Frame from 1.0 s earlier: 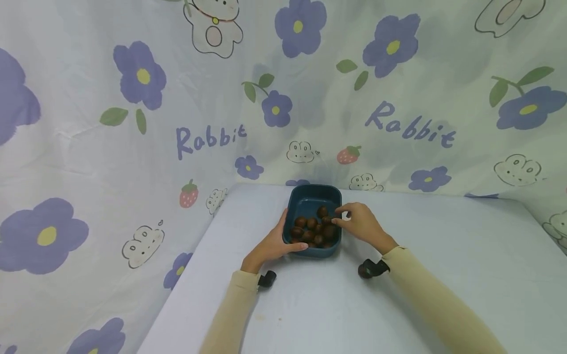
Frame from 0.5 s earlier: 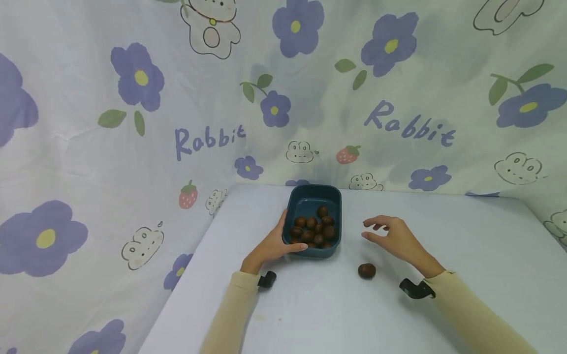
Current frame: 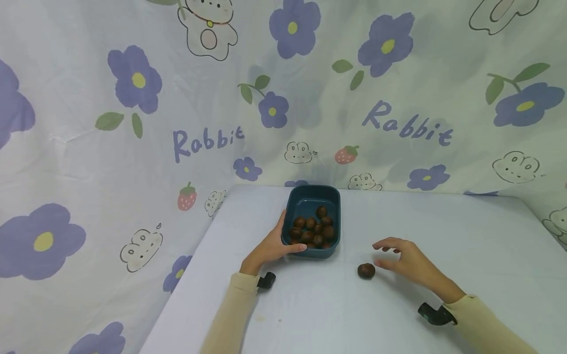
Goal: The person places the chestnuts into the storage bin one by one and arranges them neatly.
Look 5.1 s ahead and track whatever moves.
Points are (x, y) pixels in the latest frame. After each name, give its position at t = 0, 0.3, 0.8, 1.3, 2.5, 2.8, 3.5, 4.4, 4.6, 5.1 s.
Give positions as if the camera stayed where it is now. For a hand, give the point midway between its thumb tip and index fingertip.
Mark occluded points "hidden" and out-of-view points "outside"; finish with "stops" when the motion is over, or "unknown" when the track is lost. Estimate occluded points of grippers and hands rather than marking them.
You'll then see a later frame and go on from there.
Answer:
brown chestnut: (366, 270) (366, 270) (366, 270) (366, 269) (357, 247) (350, 231) (334, 210) (321, 210) (320, 213) (318, 214)
right hand: (367, 256) (364, 264) (360, 273) (358, 274) (349, 252) (342, 236) (325, 212) (311, 215) stops

